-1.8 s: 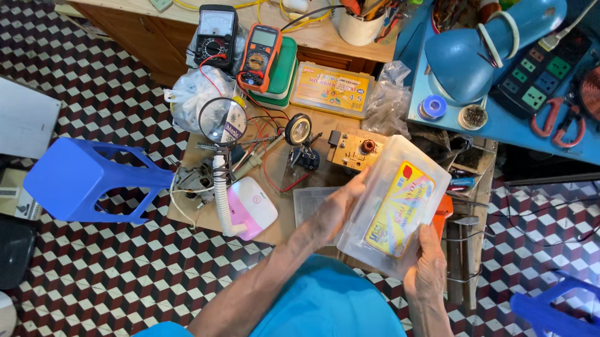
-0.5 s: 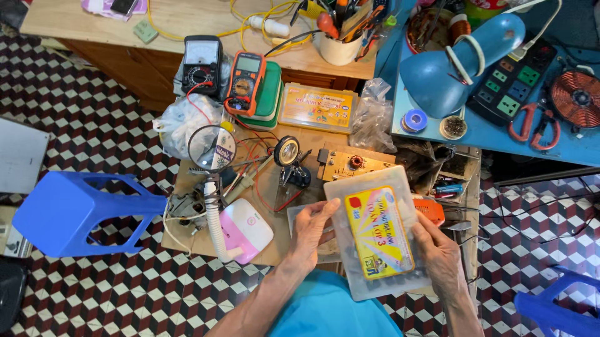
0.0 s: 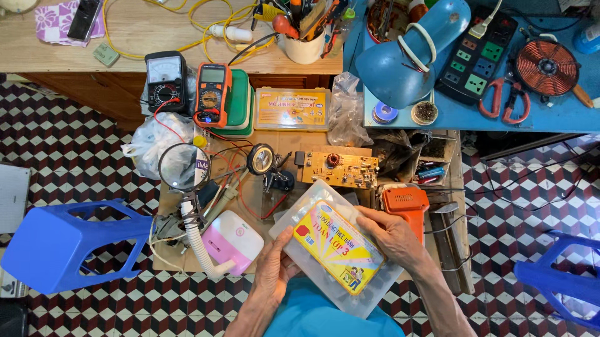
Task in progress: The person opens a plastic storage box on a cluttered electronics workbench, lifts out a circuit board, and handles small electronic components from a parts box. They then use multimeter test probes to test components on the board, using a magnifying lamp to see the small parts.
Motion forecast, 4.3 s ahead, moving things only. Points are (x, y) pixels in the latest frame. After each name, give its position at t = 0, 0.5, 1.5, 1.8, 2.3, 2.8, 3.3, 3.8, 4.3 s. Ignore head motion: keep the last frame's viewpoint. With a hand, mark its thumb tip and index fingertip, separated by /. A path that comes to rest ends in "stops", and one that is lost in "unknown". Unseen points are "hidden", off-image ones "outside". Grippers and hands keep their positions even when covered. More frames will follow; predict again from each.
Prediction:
clear plastic storage box with yellow label: (337, 249) (362, 229) (406, 234) (353, 186) (341, 165) stops
circuit board with copper coil: (337, 168) (337, 168) (330, 227) (326, 230) stops
left hand: (287, 231)/(295, 231) (279, 203)/(299, 218) (325, 249)/(322, 213) (287, 188)/(304, 187) (297, 188)/(303, 191) (296, 188)/(299, 190) (296, 186)/(298, 187) (296, 183)/(292, 186) (295, 146)/(284, 137)
right hand: (362, 221)/(355, 211) (395, 211)/(393, 197) (444, 224)/(445, 214) (372, 154)/(368, 150) (409, 179)/(405, 183) (374, 190)/(371, 191) (375, 189)/(376, 195) (375, 185)/(378, 191) (413, 169)/(407, 166)

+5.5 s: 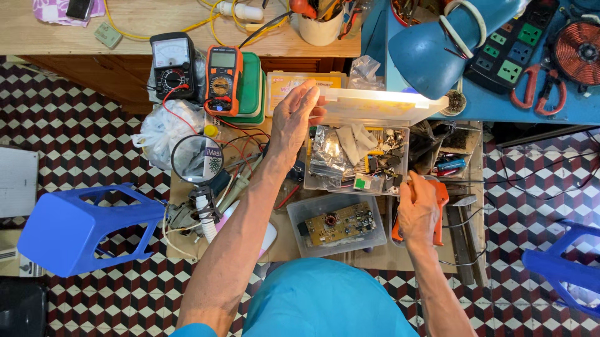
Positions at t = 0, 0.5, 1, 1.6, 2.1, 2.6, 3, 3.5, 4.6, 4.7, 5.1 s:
clear plastic storage box with yellow label: (357, 154) (354, 151) (352, 149) (349, 148) (349, 148) (350, 149) (348, 147) (349, 150) (357, 154) (357, 154) (366, 164)
whitish cloth piece: (356, 142) (352, 132) (361, 134) (372, 133) (376, 134) (367, 137) (367, 137) (367, 137) hidden hidden hidden
shiny silver component bag: (328, 154) (328, 154) (328, 154) (328, 154) (328, 154) (321, 144) (335, 154) (351, 139) hidden hidden hidden
left hand: (313, 90)/(314, 82) (313, 91)/(315, 83) (314, 90)/(318, 83) (315, 88)/(318, 81) (315, 89)/(318, 82) (314, 90)/(318, 83) (314, 89)/(318, 84) (314, 92)/(318, 85) (322, 177)/(313, 171) (322, 175)/(315, 171) (318, 185)/(315, 175)
right hand: (402, 183)/(408, 170) (351, 150)/(350, 136) (368, 142)/(370, 133) (383, 137)/(383, 132) (390, 143)/(388, 133) (315, 175)/(319, 142) (352, 152)/(351, 139) (360, 156)/(364, 139) (391, 176)/(387, 172) (392, 177)/(388, 174) (409, 192)/(403, 185)

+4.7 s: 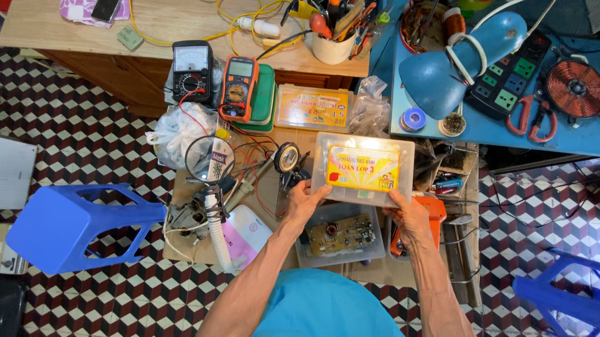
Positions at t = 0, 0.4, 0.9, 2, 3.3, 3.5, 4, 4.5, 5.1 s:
left hand: (329, 187)/(321, 183) (327, 195)/(323, 187) (272, 102)/(278, 106) (292, 108)/(296, 122) (290, 112)/(299, 125) (293, 117)/(300, 130) (293, 119)/(299, 133) (279, 81)/(283, 80) (304, 120)/(302, 118)
right hand: (395, 194)/(391, 191) (411, 209)/(405, 202) (399, 188)/(393, 185) (438, 222)/(448, 224) (344, 117)/(344, 124) (348, 124)/(345, 133) (350, 125)/(346, 132) (361, 75)/(361, 80) (343, 43)/(340, 49)

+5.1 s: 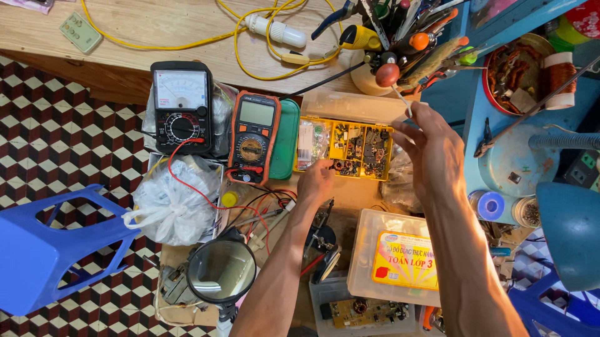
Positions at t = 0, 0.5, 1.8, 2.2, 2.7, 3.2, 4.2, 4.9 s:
small flat black electronic component: hidden hidden hidden (487, 241) (489, 240) (478, 231) (474, 230) (470, 234)
left hand: (335, 167)/(330, 159) (369, 164)/(376, 151) (458, 230)/(464, 218) (480, 239)/(474, 227) (485, 234)/(478, 223) (469, 232)/(465, 220) (467, 234)/(464, 222) (460, 238)/(460, 226)
right hand: (425, 110)/(410, 105) (426, 281)/(421, 264) (506, 285)/(491, 266) (502, 243)/(494, 233) (503, 237)/(495, 230) (492, 237)/(485, 228) (490, 236)/(480, 225) (483, 241)/(474, 230)

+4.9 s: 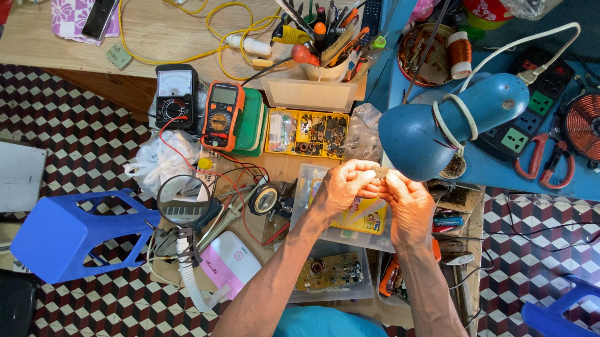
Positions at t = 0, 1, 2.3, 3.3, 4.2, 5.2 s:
orange soldering gun: (435, 250) (435, 250) (435, 250) (435, 250) (410, 257) (449, 284)
small flat black electronic component: (382, 173) (381, 176) hidden (299, 277) (331, 289) (326, 292)
left hand: (369, 173)/(376, 168) (369, 178)/(376, 171) (328, 147)/(328, 146) (297, 280)/(299, 269) (328, 296)/(328, 284) (323, 299)/(324, 288)
right hand: (393, 178)/(390, 172) (392, 181)/(384, 173) (380, 243)/(379, 236) (447, 306)/(437, 301) (414, 275)/(432, 257) (462, 312)/(478, 290)

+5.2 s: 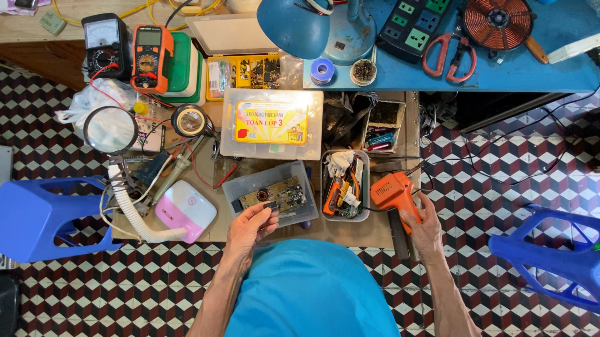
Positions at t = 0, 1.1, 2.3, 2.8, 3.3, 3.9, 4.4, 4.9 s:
small flat black electronic component: (271, 206) (227, 179) (294, 150) (307, 163) (306, 157) (279, 119) (280, 133) (300, 153)
left hand: (266, 210)/(270, 205) (219, 187)/(224, 185) (271, 91)/(269, 81) (272, 92)/(272, 81) (269, 84)/(265, 70) (259, 76)/(264, 65) (245, 80)/(247, 80) (275, 83)/(275, 67)
right hand: (403, 213)/(420, 194) (399, 192)/(422, 187) (300, 146)/(303, 139) (313, 160)/(315, 154) (312, 152)/(314, 146) (285, 112)/(284, 112) (287, 118)/(277, 124) (303, 136)/(297, 145)

